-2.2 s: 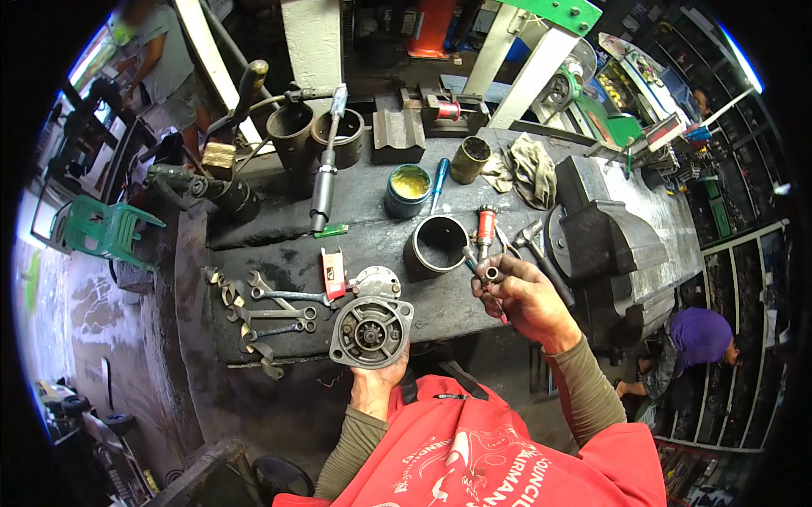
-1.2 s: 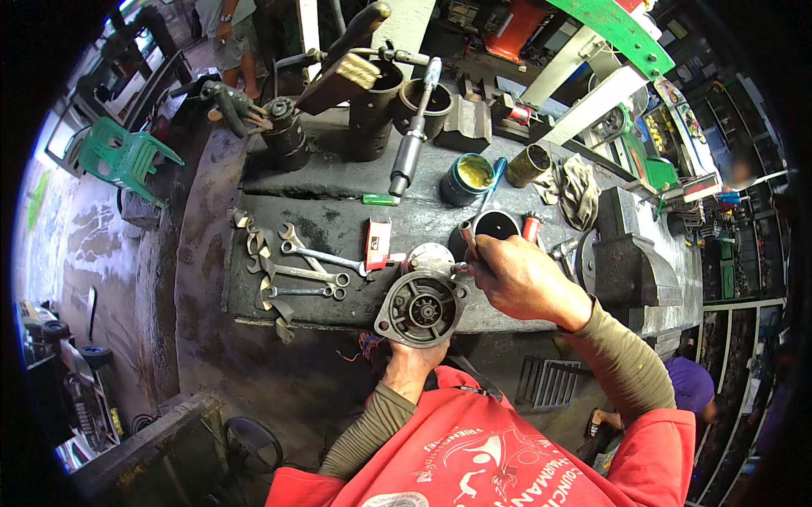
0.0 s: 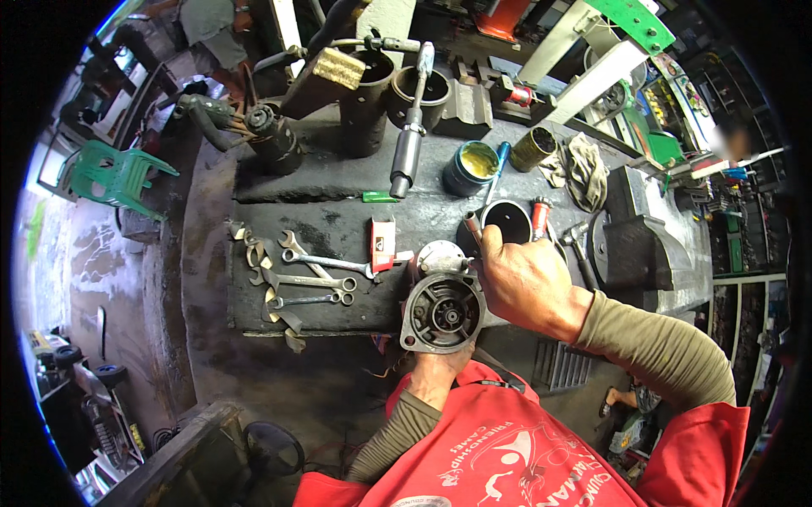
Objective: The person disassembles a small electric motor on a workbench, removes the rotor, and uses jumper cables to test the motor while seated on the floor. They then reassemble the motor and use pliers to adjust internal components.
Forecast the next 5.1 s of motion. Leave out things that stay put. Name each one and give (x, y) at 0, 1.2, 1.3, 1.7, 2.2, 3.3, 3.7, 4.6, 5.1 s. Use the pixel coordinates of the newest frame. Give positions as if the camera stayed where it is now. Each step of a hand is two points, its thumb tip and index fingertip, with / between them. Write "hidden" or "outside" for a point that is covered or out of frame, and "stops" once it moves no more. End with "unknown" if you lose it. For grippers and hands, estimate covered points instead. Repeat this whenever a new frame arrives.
silver starter motor: (444, 302) (441, 304) (443, 306) (442, 306) hidden hidden (460, 269) (441, 271) (433, 265)
Y-shaped socket wrench: (477, 243) (470, 227) (470, 226) (462, 243) hidden hidden hidden hidden hidden
left hand: (475, 309)/(470, 282) (457, 310)/(462, 278) (449, 308)/(463, 280) (420, 301)/(451, 287) unknown
right hand: (495, 271)/(500, 252) (466, 254)/(465, 193) (445, 229)/(462, 191) (437, 243)/(461, 232) (441, 254)/(447, 233) (412, 263)/(419, 257) (413, 271)/(418, 256) (451, 286)/(466, 213) (426, 295)/(459, 237)

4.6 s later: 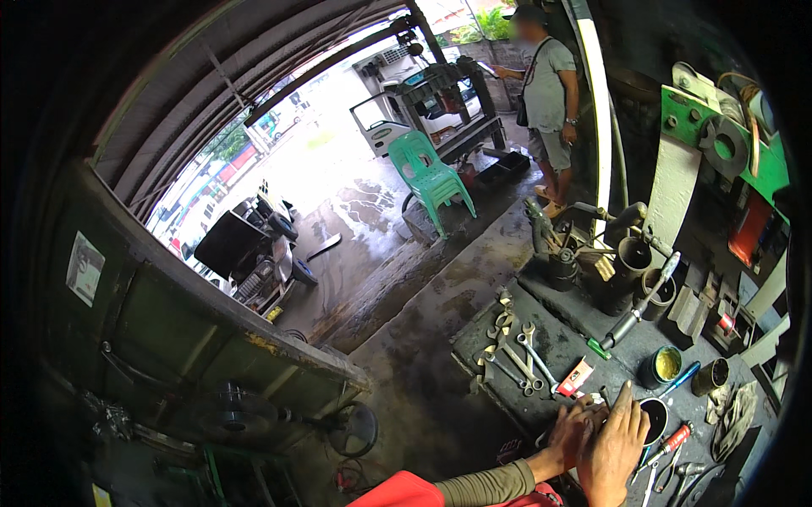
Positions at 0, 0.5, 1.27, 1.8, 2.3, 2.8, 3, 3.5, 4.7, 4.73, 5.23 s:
silver starter motor: (591, 421) (590, 411) (587, 413) (583, 414) (574, 431) (587, 425) (588, 422) (592, 419) (587, 421) (588, 420) (565, 423)
Y-shaped socket wrench: hidden hidden (629, 436) (632, 425) (607, 425) (596, 455) (612, 426) (610, 445) (582, 441) (581, 441) (587, 426)
left hand: (596, 437)/(604, 412) (593, 447)/(603, 406) (580, 464)/(584, 426) (561, 473)/(579, 425) (532, 454)/(581, 430) (588, 447)/(596, 430) (596, 442)/(595, 431) (593, 441)/(598, 428) (578, 437)/(579, 419) stops
right hand: (587, 422)/(628, 383) (571, 416)/(615, 397) (563, 418)/(604, 399) (565, 423)/(595, 407) (576, 454)/(604, 461) (642, 416)/(626, 422) (597, 430)/(620, 405) (590, 444)/(595, 431) (578, 444)/(583, 434) (577, 443)/(581, 433) (598, 415)/(595, 397)

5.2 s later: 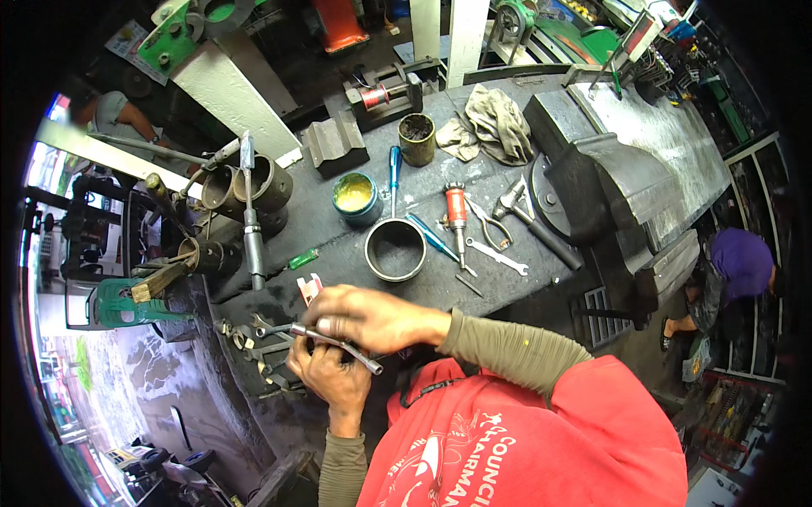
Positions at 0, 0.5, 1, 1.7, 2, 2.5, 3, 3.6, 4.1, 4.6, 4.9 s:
silver starter motor: (337, 350) (353, 333) (347, 339) (355, 323) (349, 326) (354, 326) (349, 329) (346, 328) (339, 338) (337, 347) (345, 361)
Y-shaped socket wrench: (336, 343) (344, 351) (339, 351) (343, 346) (339, 345) (446, 297) (449, 305) (437, 307) (367, 307) (368, 307) (378, 327)
left hand: (370, 337)/(342, 329) (365, 338)/(339, 325) (356, 341)/(339, 328) (356, 338)/(333, 325) (362, 340)/(334, 326) (363, 333)/(351, 336) (366, 338)/(355, 331) (369, 329)/(352, 328) (325, 344)/(309, 331) (322, 380)/(355, 375) (314, 353)/(342, 343)
right hand: (326, 329)/(311, 319) (332, 346)/(328, 343) (340, 346)/(326, 331) (353, 353)/(337, 338) (312, 337)/(324, 343) (422, 288)/(423, 300) (428, 300)/(427, 305) (422, 308)/(422, 312) (347, 311)/(361, 290) (351, 317)/(360, 285) (364, 341)/(362, 304)

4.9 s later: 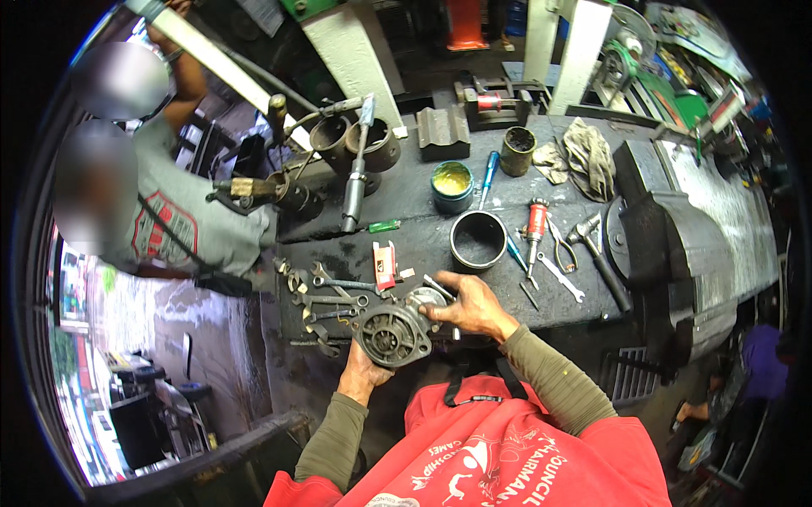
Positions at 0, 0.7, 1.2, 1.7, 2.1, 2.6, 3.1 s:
silver starter motor: (396, 330) (418, 338) (405, 386) (420, 447) (476, 412) (485, 409) (490, 412)
Y-shaped socket wrench: (445, 302) (478, 426) (402, 481) (353, 494) (436, 455) (465, 469) (465, 469)
black jumper cable clamp: hidden hidden (447, 420) (447, 420) (447, 420) (447, 420) (461, 410)
left hand: (366, 314)/(397, 313) (404, 323)/(427, 328) (389, 381)/(404, 394) (424, 436)/(424, 445) (465, 415)/(477, 407) (475, 404)/(489, 398) (480, 407)/(497, 399)
right hand: (424, 313)/(430, 281) (470, 414)/(473, 407) (388, 467)/(393, 471) (332, 473)/(332, 471) (433, 447)/(437, 447) (448, 414)/(453, 426) (447, 403)/(457, 408)

